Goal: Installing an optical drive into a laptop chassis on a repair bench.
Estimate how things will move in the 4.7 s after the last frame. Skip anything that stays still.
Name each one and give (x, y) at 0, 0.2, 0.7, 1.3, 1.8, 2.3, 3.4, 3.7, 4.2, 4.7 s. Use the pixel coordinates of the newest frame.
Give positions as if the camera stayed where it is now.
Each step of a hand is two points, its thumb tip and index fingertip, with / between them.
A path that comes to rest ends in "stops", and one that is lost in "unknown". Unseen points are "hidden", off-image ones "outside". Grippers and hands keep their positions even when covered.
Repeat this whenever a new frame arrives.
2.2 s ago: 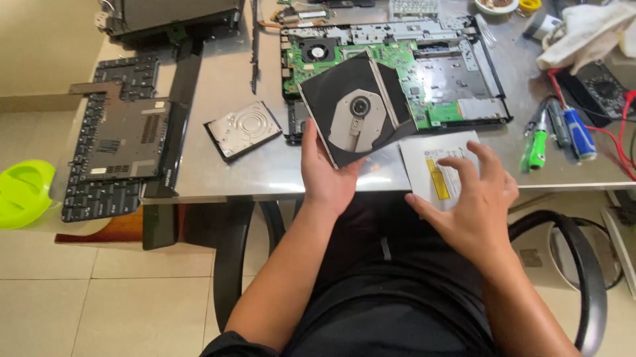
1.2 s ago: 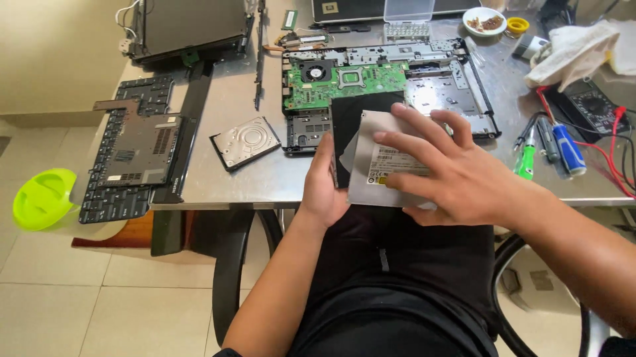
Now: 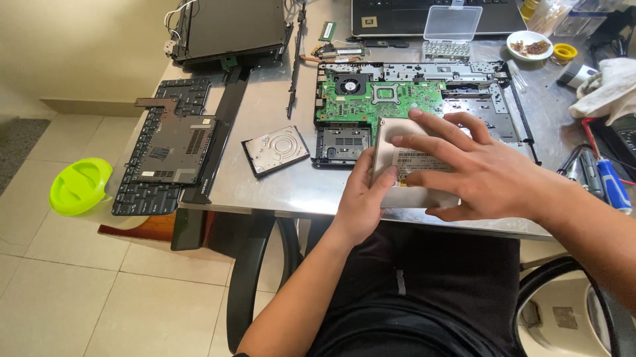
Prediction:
slim optical drive: (412, 167) (418, 173) (418, 188) (476, 216) (464, 217) (447, 222) (454, 238) (456, 245) (474, 222) (505, 235)
labelled silver drive cover: (419, 164) (422, 169) (448, 212) (490, 236) (481, 240) (513, 241) (537, 251) (543, 258) (555, 235) hidden
left hand: (392, 168)/(394, 147) (393, 178)/(394, 158) (409, 233)/(379, 189) (458, 222)/(431, 168) (386, 229)/(427, 171) (412, 267)/(386, 185) (441, 271)/(411, 185) (455, 295)/(422, 197) (489, 288)/(442, 185) (467, 235)/(478, 227)
right hand: (430, 213)/(406, 181) (431, 207)/(430, 159) (534, 223)/(537, 198) (550, 257)/(567, 233) (543, 240)/(553, 239) (536, 274)/(556, 201) (574, 286)/(570, 189) (563, 289)/(549, 190) (589, 245)/(561, 181) (547, 214)/(497, 211)

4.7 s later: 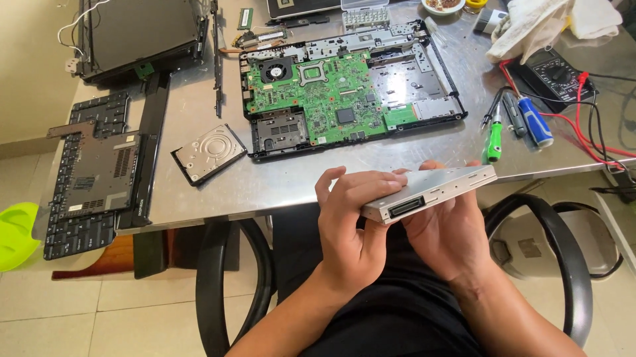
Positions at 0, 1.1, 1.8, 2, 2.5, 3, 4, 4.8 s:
slim optical drive: (429, 192) (434, 201) (398, 177) (395, 183) (403, 213) (370, 207) (352, 195) (369, 194)
labelled silver drive cover: hidden hidden (402, 190) (395, 183) (407, 213) (378, 201) (354, 186) (371, 186)
left hand: (385, 202)/(395, 191) (426, 243)/(405, 195) (370, 195)/(369, 183) (352, 163)/(369, 152) (397, 220)/(373, 151) (349, 212)/(347, 146) (340, 207)/(305, 167) (359, 210)/(307, 162)
right hand: (470, 163)/(426, 170) (483, 166)/(435, 168) (457, 168)/(427, 166) (435, 174)/(424, 174) (409, 192)/(394, 204) (420, 195)/(398, 184) (430, 250)/(388, 176) (438, 239)/(392, 182)

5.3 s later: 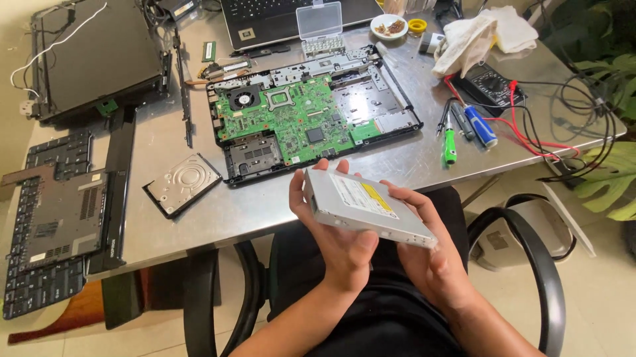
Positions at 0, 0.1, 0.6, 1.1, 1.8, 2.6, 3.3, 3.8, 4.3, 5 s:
slim optical drive: (366, 207) (372, 205) (388, 176) (344, 145) (340, 138) (337, 120) (375, 170) (374, 164) (356, 125) (351, 125)
labelled silver drive cover: (368, 200) (374, 198) (385, 168) hidden hidden hidden (375, 170) (374, 164) (354, 120) (351, 119)
green screwdriver: (449, 140) (449, 140) (449, 140) (449, 140) (457, 133) (407, 7) (328, 7) (333, 9) (434, 28) outside
left hand: (365, 235)/(302, 176) (374, 237)/(311, 173) (376, 191)/(342, 147) (333, 152)/(317, 148) (327, 142)/(311, 142) (314, 131)/(309, 135) (344, 187)/(358, 193) (349, 182)/(357, 188) (319, 140)/(318, 142) (332, 137)/(319, 137)
right hand: (443, 262)/(391, 191) (439, 249)/(399, 191) (447, 188)/(414, 166) (444, 155)/(459, 128) (467, 147)/(466, 140) outside outside outside (426, 19)/outside outside

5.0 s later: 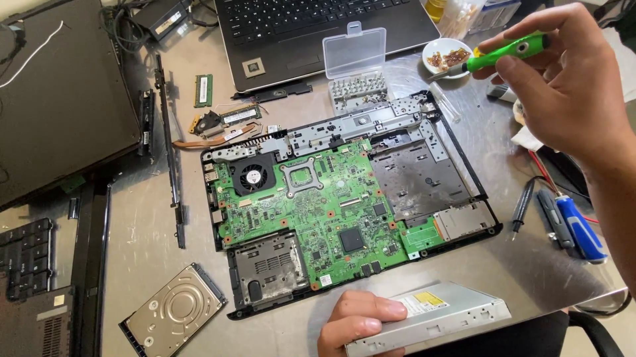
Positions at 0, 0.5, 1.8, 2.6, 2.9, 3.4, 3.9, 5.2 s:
slim optical drive: (429, 317) (431, 323) (354, 205) (294, 150) (270, 148) (275, 146) (283, 155) (332, 177)
labelled silver drive cover: (427, 302) (428, 308) (344, 188) (294, 150) (270, 148) (275, 146) (283, 155) (332, 177)
green screwdriver: (492, 58) (511, 94) (424, 121) (426, 96) (420, 98) (379, 61) (364, 67) (442, 121)
left hand: (398, 342)/(374, 325) (395, 346)/(373, 328) (325, 246)/(302, 236) (283, 195)/(265, 154) (253, 174)/(242, 153) (268, 177)/(247, 155) (274, 185)/(249, 169) (304, 198)/(290, 177)
right hand: (500, 60)/(516, 35) (509, 101)/(502, 89) (411, 205)/(399, 163) (396, 149)/(407, 116) (437, 106)/(437, 104) (382, 55)/(385, 41) (361, 60)/(365, 48) (479, 104)/(466, 93)

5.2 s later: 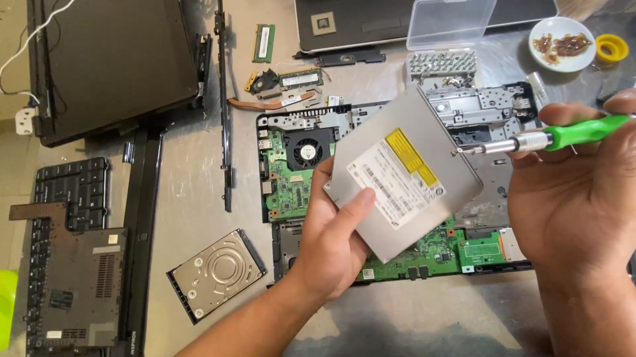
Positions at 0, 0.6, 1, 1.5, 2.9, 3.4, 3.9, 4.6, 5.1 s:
slim optical drive: (402, 175) (364, 135) (377, 139) (372, 133) (372, 136) (373, 142) (375, 144) (339, 134) (344, 132)
labelled silver drive cover: (402, 175) (364, 135) (377, 139) (372, 133) (372, 136) (373, 142) (375, 144) (339, 134) (344, 132)
green screwdriver: (561, 137) (503, 158) (537, 139) (472, 172) (464, 188) (462, 193) (459, 174) (516, 169) (506, 165)
left hand: (369, 194)/(351, 163) (351, 180)/(327, 139) (339, 174)/(294, 127) (373, 184)/(373, 165) (376, 188)/(368, 180) (377, 188)/(367, 178) (371, 186)/(367, 177) (329, 164)/(329, 162) (339, 172)/(335, 169)
right hand: (631, 129)/(610, 107) (545, 142)/(515, 138) (581, 136)/(573, 127) (517, 169)/(512, 151) (513, 196)/(514, 168) (502, 207)/(510, 183) (498, 170)/(499, 152) (569, 163)/(518, 159) (534, 178)/(557, 160)

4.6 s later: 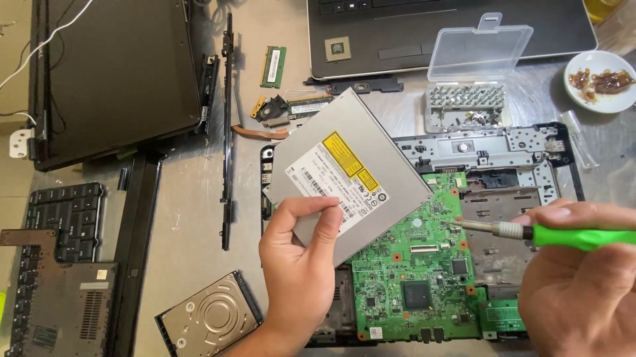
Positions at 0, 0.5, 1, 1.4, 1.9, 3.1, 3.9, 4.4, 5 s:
slim optical drive: (346, 177) (351, 176) (351, 177) (345, 177) (354, 182) (352, 181) (356, 183) stops
labelled silver drive cover: (346, 177) (351, 176) (351, 177) (345, 177) (354, 182) (352, 181) (356, 183) stops
green screwdriver: (552, 235) (542, 237) (514, 247) (518, 243) (518, 239) (510, 233) (522, 230) (516, 232) (527, 229)
left hand: (334, 210)/(334, 207) (345, 221)/(340, 216) (348, 225)/(342, 217) (342, 223)/(337, 217) (350, 226)/(345, 220) (346, 225)/(344, 219) (352, 231)/(350, 226) stops
right hand: (624, 245)/(552, 218) (580, 262)/(608, 239) (534, 261)/(587, 264) (578, 293)/outside (567, 262)/(634, 281) (556, 257)/(616, 270) (589, 262)/outside (569, 268)/(622, 266) (601, 286)/outside

